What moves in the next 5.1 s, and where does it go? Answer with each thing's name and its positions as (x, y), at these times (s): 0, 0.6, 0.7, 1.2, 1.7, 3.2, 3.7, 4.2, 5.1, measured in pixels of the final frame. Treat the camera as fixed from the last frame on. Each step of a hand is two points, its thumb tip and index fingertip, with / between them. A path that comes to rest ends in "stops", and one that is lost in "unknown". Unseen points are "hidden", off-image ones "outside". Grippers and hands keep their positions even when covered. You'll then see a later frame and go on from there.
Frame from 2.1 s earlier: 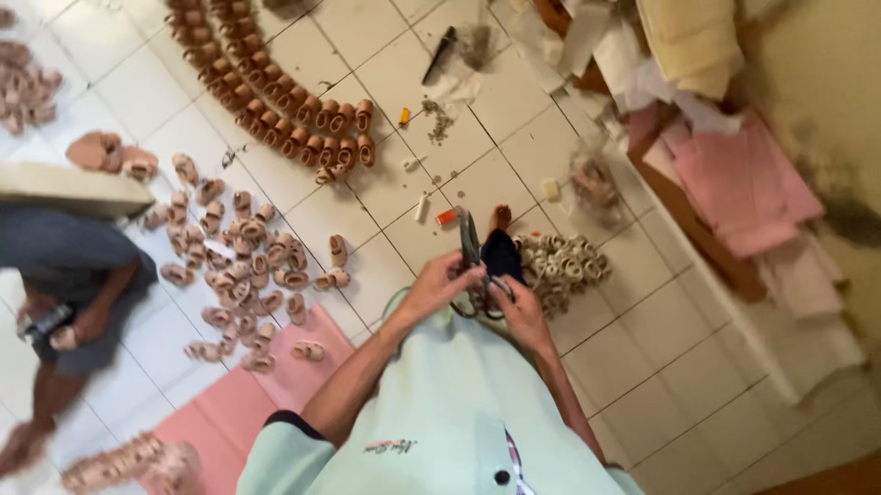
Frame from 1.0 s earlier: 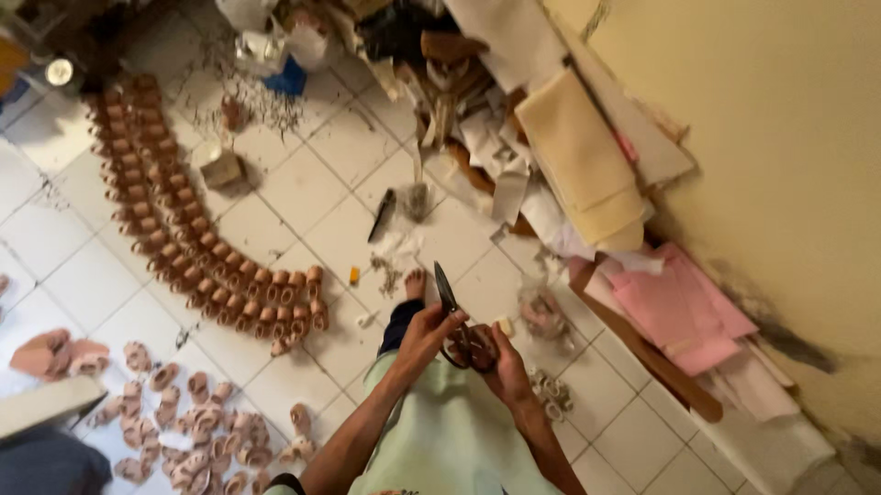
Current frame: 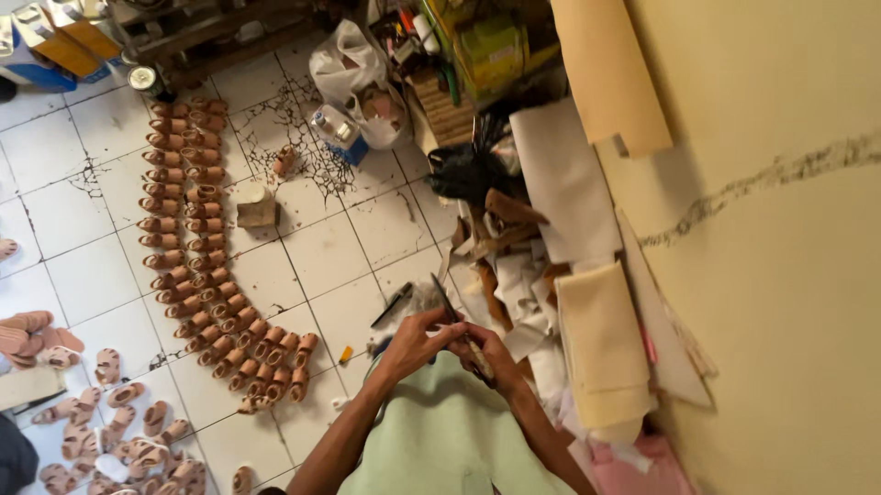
large scissors with wrapped handle: (460, 326) (440, 226) (426, 190) (397, 140) (399, 142) (404, 123) (407, 104) (407, 23) outside
long gray strip: hidden hidden hidden hidden hidden (386, 4) (388, 30) (381, 25) outside
left hand: (462, 326)/(462, 316) (426, 208)/(426, 208) (407, 179)/(416, 177) (378, 48)/(372, 37) outside (397, 13)/(389, 12) (384, 49)/(378, 57) (394, 43)/(387, 40) (374, 44)/(372, 54)
right hand: (453, 345)/(444, 330) (430, 235)/(430, 224) (426, 193)/(420, 193) (388, 140)/(386, 143) (386, 144)/(389, 143) (391, 121)/(393, 125) (394, 106)/(397, 113) (396, 25)/(415, 24) outside

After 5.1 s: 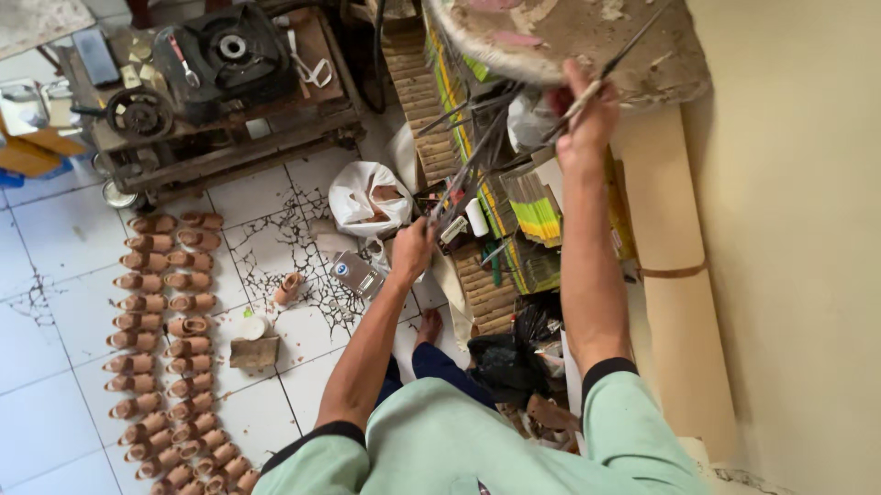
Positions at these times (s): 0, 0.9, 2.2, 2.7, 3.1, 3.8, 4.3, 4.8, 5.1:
large scissors with wrapped handle: (595, 85) (587, 102) (576, 136) (558, 152) (532, 169) (524, 164) (488, 138) (417, 106) (395, 55)
long gray strip: (461, 172) (447, 142) hidden (345, 28) (270, 33) (206, 81) (186, 110) (217, 114) (226, 92)
worn brown board with pink patches: (578, 34) (567, 38) (564, 59) (569, 50) (566, 41) (560, 17) stops
left hand: (435, 220)/(430, 226) (442, 182)/(433, 183) (477, 67)/(483, 48) (345, 57)/(350, 59) (234, 90)/(240, 98) (142, 138)/(171, 153) (162, 143)/(178, 144) (180, 174)/(177, 166) (161, 174)/(162, 178)
right hand: (573, 65)/(586, 70) (561, 88)/(567, 93) (554, 128)/(564, 132) (536, 142)/(548, 149) (513, 156)/(522, 157) (509, 138)/(525, 144) (462, 130)/(476, 127) (398, 91)/(406, 117) (372, 26)/(375, 62)

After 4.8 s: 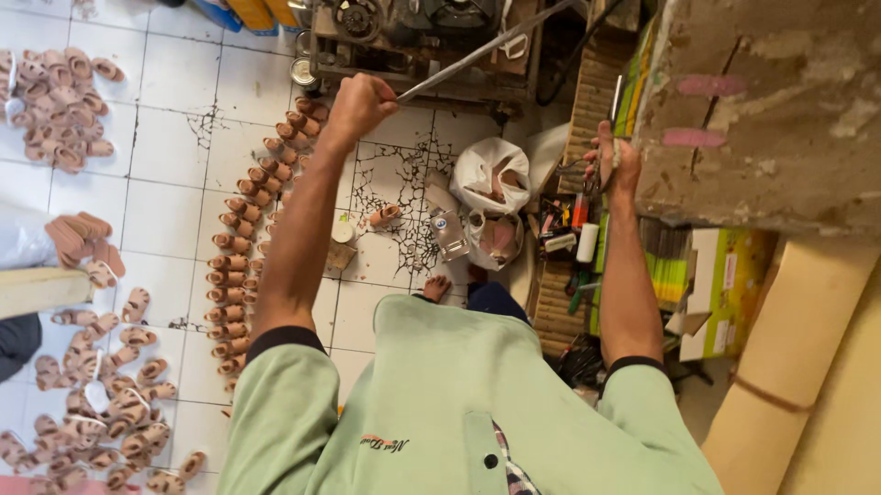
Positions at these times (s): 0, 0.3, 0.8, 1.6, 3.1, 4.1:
large scissors with wrapped handle: (611, 138) (618, 85) (619, 22) (617, 23) (407, 234) (256, 470)
long gray strip: (447, 71) (465, 57) (460, 77) (462, 110) (342, 247) (253, 482)
left hand: (396, 106)/(396, 98) (385, 100)/(383, 103) (391, 130)/(384, 127) (406, 161)/(407, 161) (369, 267)/(360, 260) (282, 487)/(278, 470)
right hand: (605, 119)/(593, 142) (616, 53)/(595, 82) outside/(598, 35) outside/(595, 38) (397, 253)/(399, 246) (283, 482)/(271, 473)

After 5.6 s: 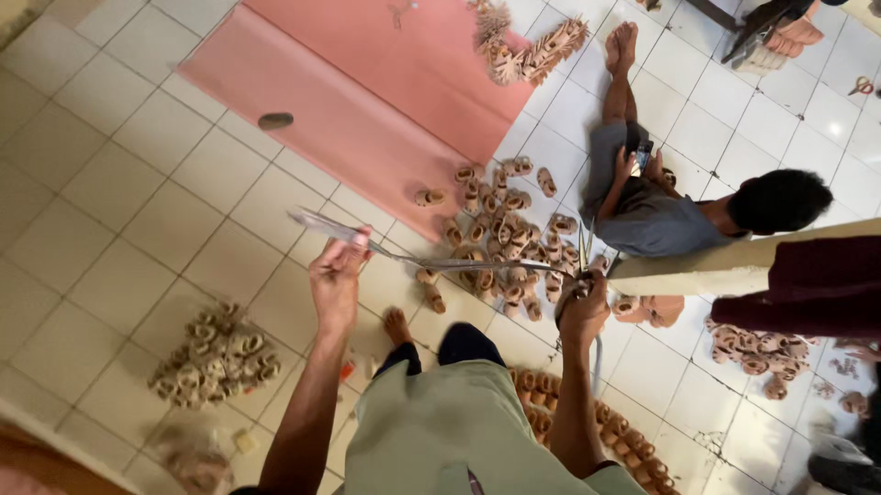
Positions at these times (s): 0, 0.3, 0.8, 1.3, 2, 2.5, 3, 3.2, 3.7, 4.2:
large scissors with wrapped handle: (581, 279) (478, 218) (405, 53) outside outside outside outside outside outside outside
long gray strip: (461, 264) (420, 248) (376, 45) outside outside outside outside outside outside outside
left hand: (356, 249)/(360, 258) (395, 210)/(390, 206) (375, 42)/(375, 40) outside outside outside outside outside outside outside
right hand: (572, 278)/(586, 273) (470, 220)/(470, 211) (393, 58)/(402, 53) outside outside outside outside outside outside outside

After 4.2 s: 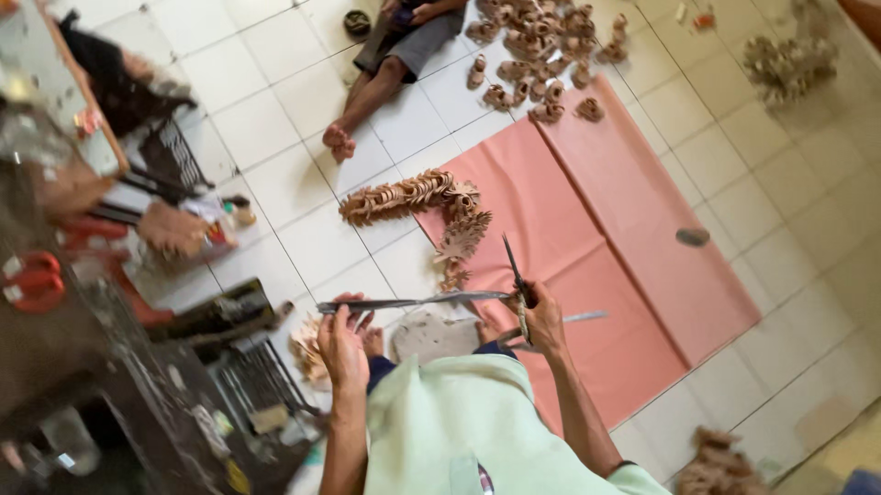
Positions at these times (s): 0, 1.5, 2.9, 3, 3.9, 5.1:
large scissors with wrapped handle: (520, 286) (568, 362) (656, 424) (647, 409) (535, 330) (552, 361)
long gray strip: (447, 298) (524, 323) (605, 325) (600, 320) (502, 330) (515, 332)
left hand: (343, 309)/(348, 298) (443, 263)/(454, 259) (567, 237)/(574, 236) (565, 238)/(570, 236) (480, 300)/(484, 297) (496, 328)/(501, 324)
right hand: (506, 298)/(514, 290) (544, 356)/(551, 359) (637, 414)/(648, 427) (631, 401)/(640, 412) (530, 336)/(535, 331) (564, 364)/(561, 365)

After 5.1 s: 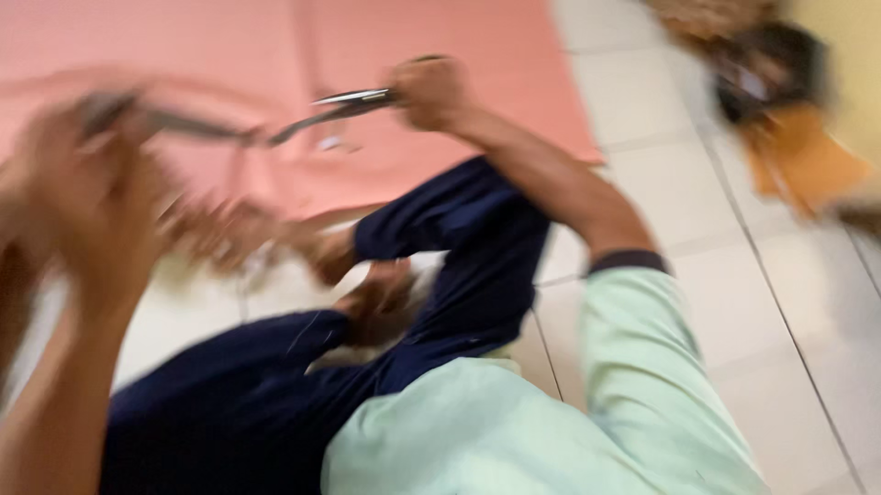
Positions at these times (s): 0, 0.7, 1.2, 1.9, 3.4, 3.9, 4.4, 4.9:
large scissors with wrapped handle: (379, 96) (423, 99) (496, 238) (488, 224) stops
long gray strip: (255, 135) (327, 252) (339, 245) (217, 183) (171, 230) (181, 176) (74, 155) (238, 161)
stack of tan sandal cutouts: (207, 234) (207, 234) (207, 234) (207, 234) (124, 198) (130, 201) (151, 214) (217, 181)
left hand: (144, 146)/(147, 130) (207, 236)/(217, 230) (230, 228)/(233, 219) (117, 221)/(138, 215) (150, 228)/(116, 226) (140, 233)/(169, 240) (92, 255)/(122, 240) (185, 218)/(138, 213)
right hand: (403, 89)/(402, 92) (420, 109)/(426, 93) (494, 239)/(496, 218) (248, 181)/(246, 190) (134, 232)/(124, 209) (160, 169)/(157, 180) (62, 163)/(102, 164) (221, 163)/(217, 157)

